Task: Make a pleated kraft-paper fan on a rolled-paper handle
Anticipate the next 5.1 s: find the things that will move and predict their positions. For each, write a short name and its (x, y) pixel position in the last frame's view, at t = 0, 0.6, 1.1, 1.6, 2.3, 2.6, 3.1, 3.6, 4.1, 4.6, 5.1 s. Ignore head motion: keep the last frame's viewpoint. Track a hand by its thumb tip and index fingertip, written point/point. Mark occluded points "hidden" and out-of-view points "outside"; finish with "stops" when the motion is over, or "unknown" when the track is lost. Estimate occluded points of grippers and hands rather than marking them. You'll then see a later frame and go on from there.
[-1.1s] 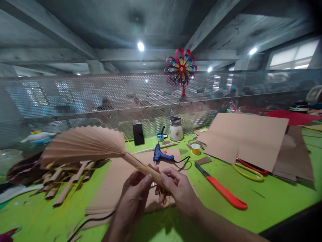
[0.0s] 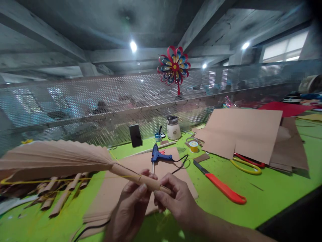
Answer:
pleated kraft-paper fan with rolled handle and yellow string: (102, 163) (96, 170) (95, 173) (130, 154) (128, 159) (127, 153) (135, 151) (136, 152) (134, 150) (131, 152) (133, 154)
left hand: (147, 185)/(147, 174) (144, 192)/(145, 185) (144, 198)/(143, 191) (152, 178)/(150, 177) (149, 174)/(151, 172) (147, 173)/(150, 169) (148, 175)/(148, 172) (150, 173)/(152, 174) (149, 173)/(152, 171) (146, 172)/(150, 169) (145, 173)/(149, 169)
right hand: (155, 193)/(160, 192) (157, 202)/(159, 197) (157, 210)/(158, 204) (156, 187)/(159, 193) (154, 190)/(153, 188) (154, 190)/(154, 194) (151, 197)/(150, 205) (149, 197)/(154, 205) (149, 195)/(157, 202) (153, 194)/(154, 200) (156, 195)/(154, 200)

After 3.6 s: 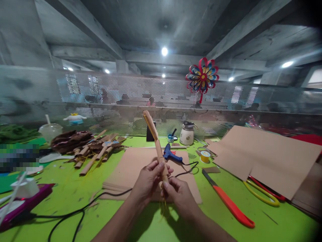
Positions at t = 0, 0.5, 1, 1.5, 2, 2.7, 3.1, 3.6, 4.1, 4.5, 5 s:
pleated kraft-paper fan with rolled handle and yellow string: (157, 143) (155, 140) (153, 141) (153, 144) (155, 142) (151, 144) (150, 147) (149, 148) (147, 150) (146, 145) (148, 146)
left hand: (166, 163)/(166, 165) (165, 162)/(167, 162) (162, 161)/(164, 161) (159, 162)/(163, 160) (161, 162)/(165, 161) (161, 161)/(163, 161) (159, 160)/(161, 159) (156, 159)/(157, 158) (149, 153)/(155, 152) (151, 154)/(155, 151) (154, 156)/(156, 156)
right hand: (163, 181)/(163, 191) (161, 182)/(165, 191) (165, 181)/(163, 187) (166, 184)/(163, 188) (170, 185)/(167, 193) (169, 189)/(167, 199) (167, 193)/(165, 202) (165, 196)/(164, 205) (164, 186)/(163, 197) (164, 194)/(160, 204) (163, 195)/(157, 191)

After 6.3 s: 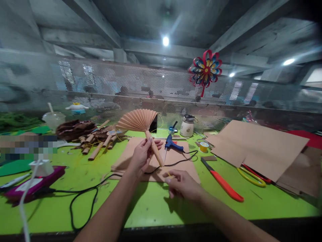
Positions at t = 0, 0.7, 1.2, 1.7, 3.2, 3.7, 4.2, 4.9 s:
pleated kraft-paper fan with rolled handle and yellow string: (146, 130) (157, 132) (160, 134) (163, 135) (158, 133) (157, 132) (168, 134) (173, 139)
left hand: (153, 139)/(155, 139) (162, 143)/(164, 142) (164, 144)/(166, 143) (167, 146)/(168, 146) (159, 143)/(162, 143) (158, 143)/(162, 141) (165, 146)/(171, 147) (169, 149)/(174, 151)
right hand: (164, 178)/(163, 178) (167, 160)/(166, 166) (167, 158)/(167, 162) (168, 159)/(167, 162) (168, 189)/(167, 190) (167, 195)/(167, 196) (180, 135)/(177, 141) (190, 128)/(185, 134)

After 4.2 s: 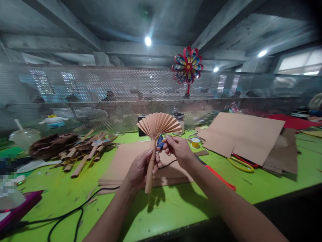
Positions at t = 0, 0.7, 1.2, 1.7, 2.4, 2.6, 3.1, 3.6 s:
pleated kraft-paper fan with rolled handle and yellow string: (154, 138) (160, 142) (155, 139) (162, 142) (150, 139) (141, 139) stops
left hand: (153, 151)/(159, 151) (157, 153)/(163, 154) (155, 151)/(160, 150) (159, 154)/(164, 155) (152, 151)/(155, 150) (147, 149)/(149, 147) (144, 147)/(149, 147) (147, 148)/(149, 147)
right hand: (166, 137)/(165, 143) (176, 128)/(173, 134) (178, 132)/(174, 135) (186, 126)/(186, 127) (175, 134)/(173, 140) (155, 155)/(155, 165) (143, 169)/(146, 176) (142, 169)/(146, 177)

